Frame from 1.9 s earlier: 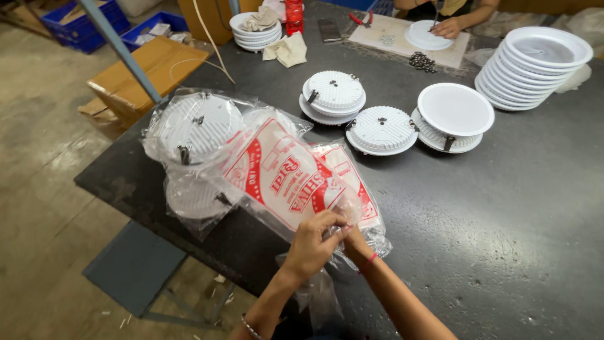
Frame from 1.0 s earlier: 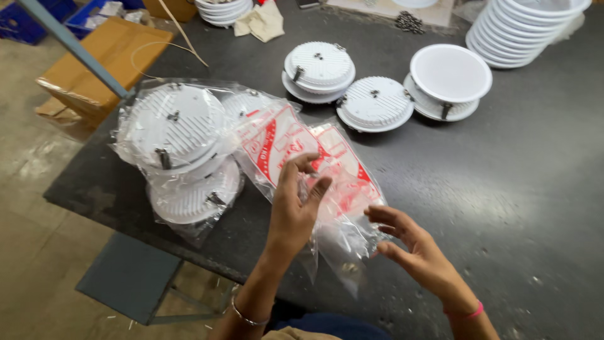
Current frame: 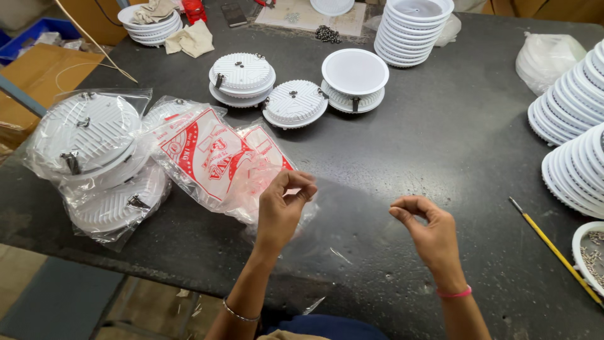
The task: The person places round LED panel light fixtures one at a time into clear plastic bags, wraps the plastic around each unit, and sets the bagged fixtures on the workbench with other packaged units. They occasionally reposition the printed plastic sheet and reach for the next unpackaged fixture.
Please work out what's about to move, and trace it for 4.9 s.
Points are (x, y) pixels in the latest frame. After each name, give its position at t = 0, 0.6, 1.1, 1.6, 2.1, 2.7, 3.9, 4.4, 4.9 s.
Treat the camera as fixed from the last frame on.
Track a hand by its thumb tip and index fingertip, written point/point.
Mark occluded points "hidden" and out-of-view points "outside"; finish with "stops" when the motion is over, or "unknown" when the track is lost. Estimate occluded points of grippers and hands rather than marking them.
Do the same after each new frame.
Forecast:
clear plastic bag: (344, 241) (359, 240) (367, 248) (365, 253) (373, 251) (363, 254) (366, 217) (312, 119) (268, 151)
left hand: (315, 185)/(311, 184) (324, 180)/(323, 178) (332, 188)/(335, 192) (343, 192)/(341, 193) (328, 176)/(334, 188) (323, 191)/(335, 188) (404, 293)/(437, 261) (316, 229)/(331, 198) (275, 175)/(281, 160)
right hand: (391, 209)/(393, 204) (414, 203)/(413, 200) (419, 210)/(414, 213) (404, 216)/(401, 218) (424, 214)/(417, 213) (446, 207)/(416, 203) (360, 212)/(361, 203) (291, 161)/(292, 134) (337, 95)/(339, 88)

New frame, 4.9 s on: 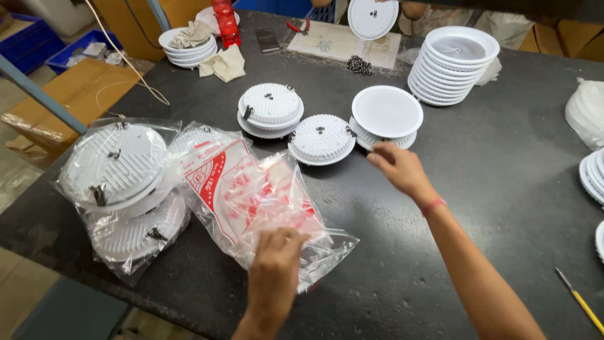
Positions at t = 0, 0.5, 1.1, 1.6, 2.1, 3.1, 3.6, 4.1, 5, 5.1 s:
clear plastic bag: (293, 222) (341, 205) (356, 221) (374, 267) (386, 264) (397, 268) (401, 275) (409, 285) (367, 281) (373, 295)
round white LED panel light: (387, 112) (388, 103) (478, 211) (466, 297) (470, 285) (483, 278) outside outside (372, 321) (378, 322)
left hand: (298, 250)/(305, 234) (371, 240)/(384, 222) (384, 259)/(391, 251) (402, 309)/(407, 307) (421, 307)/(418, 302) (403, 295)/(404, 293) (405, 317)/(403, 314) (402, 339)/(433, 311) (369, 332)/(408, 310) (377, 339)/(425, 324)
right hand: (370, 157)/(373, 148) (386, 111)/(386, 94) (494, 208)/(493, 211) (431, 334)/(426, 310) (421, 301)/(423, 262) (523, 318)/(522, 300) outside outside outside/(405, 327) outside/(417, 331)

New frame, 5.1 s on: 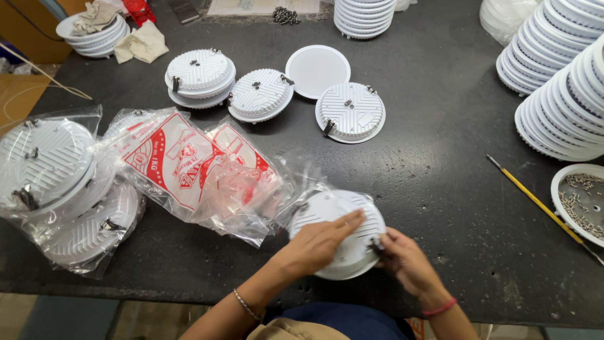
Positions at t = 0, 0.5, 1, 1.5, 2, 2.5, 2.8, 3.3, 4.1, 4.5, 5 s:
clear plastic bag: (316, 203) (361, 192) (346, 187) (353, 196) (358, 196) (351, 250) (353, 259) (349, 264) (338, 266) stops
round white LED panel light: (337, 234) (387, 239) (347, 190) (352, 190) (359, 193) (353, 262) (353, 265) (349, 275) (339, 275) (337, 276) (335, 271)
left hand: (328, 238)/(365, 212) (367, 250)/(405, 232) (341, 245)/(374, 221) (323, 237)/(336, 189) (352, 214)/(364, 204) (313, 198)/(341, 221) (337, 264)/(338, 224) (351, 220)/(346, 210) (355, 242)/(351, 203) (333, 239)/(353, 240) (309, 241)/(307, 227)
right hand: (383, 236)/(371, 231) (437, 252)/(424, 244) (384, 200)/(374, 194) (382, 201)/(378, 191) (401, 232)/(385, 230) (397, 243)/(380, 231) (377, 247)/(365, 230) (362, 238)/(354, 232) (360, 232)/(352, 239) (359, 231)/(357, 245) (349, 235)/(344, 231)

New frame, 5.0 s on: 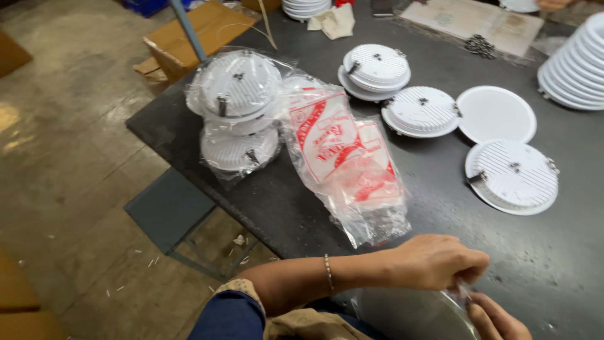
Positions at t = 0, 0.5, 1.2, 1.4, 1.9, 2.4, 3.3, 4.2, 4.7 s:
red-printed plastic packet of bags: (330, 146) (330, 146) (384, 169) (460, 226) (475, 280) (477, 306) (342, 161) stops
clear plastic bag: (413, 316) (443, 311) outside stops
round white LED panel light: (413, 319) (445, 313) outside stops
clear plastic bag: hidden hidden hidden hidden hidden outside (495, 285) (543, 328) outside
left hand: (459, 287)/(466, 275) (378, 185)/(360, 138) (465, 217)/(479, 204) (555, 295)/(578, 283) outside (506, 236)/(474, 196) (442, 193)/(436, 140) (573, 277)/(571, 267) (523, 253)/(524, 252)
right hand: (471, 302)/(460, 292) (496, 285)/(488, 279) outside outside outside/(517, 338) outside (519, 327)/(501, 304) (594, 317)/(588, 304) outside

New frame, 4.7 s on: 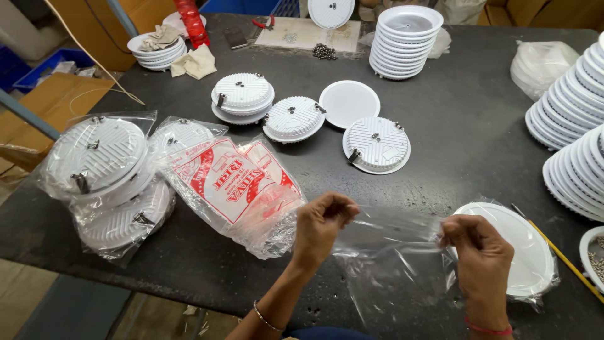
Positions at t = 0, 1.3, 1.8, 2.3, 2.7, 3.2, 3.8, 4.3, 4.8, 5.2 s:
clear plastic bag: (396, 269) (376, 259) (437, 251) (390, 236) (356, 225) (363, 215) (356, 207) (372, 235) (378, 251) (382, 252)
round white LED panel light: (376, 144) (376, 144) (376, 144) (376, 144) (376, 144) (376, 142) (398, 125) (436, 158) outside outside
left hand: (353, 208)/(355, 207) (349, 246)/(334, 240) (389, 269)/(418, 234) (424, 307)/(438, 297) (348, 253)/(363, 230) (355, 244)/(362, 240) (363, 233)/(377, 220) (374, 254)/(389, 238) (397, 278)/(417, 252) (402, 309)/(427, 277)
right hand: (451, 223)/(446, 225) (422, 253)/(423, 246) (409, 258)/(412, 235) (360, 232)/(377, 193) (382, 286)/(365, 281) (391, 109)/(402, 107) (395, 94)/(409, 76) (443, 140)/(464, 120) (530, 325)/(502, 308) (500, 329)/(490, 319)

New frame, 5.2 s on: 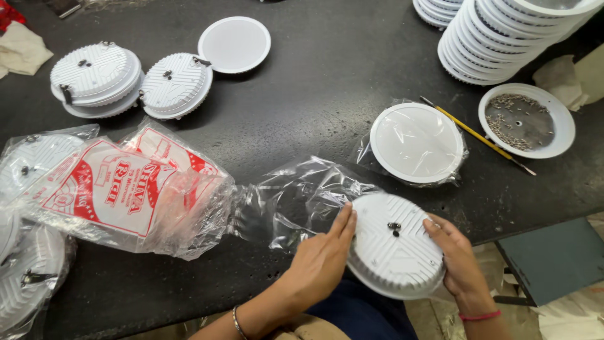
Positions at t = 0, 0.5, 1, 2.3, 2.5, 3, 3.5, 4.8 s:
clear plastic bag: (302, 203) (273, 195) (285, 186) (289, 205) (290, 207) (308, 250) (298, 253) (295, 250)
round white LED panel light: (394, 244) (331, 226) (332, 213) (291, 197) (292, 200) (315, 260) (307, 260) (300, 254)
left hand: (336, 250)/(351, 208) (311, 249)/(318, 205) (324, 254)/(341, 208) (295, 255)/(309, 243) (292, 250)/(298, 246) (230, 197)/(269, 214) (277, 237)/(282, 221) (309, 233)/(290, 218)
right hand: (428, 222)/(420, 216) (370, 223)/(362, 216) (366, 213)/(364, 205) (326, 202)/(312, 195) (341, 219)/(326, 220) (362, 191)/(345, 192) (319, 214)/(305, 211) (310, 221)/(300, 217)

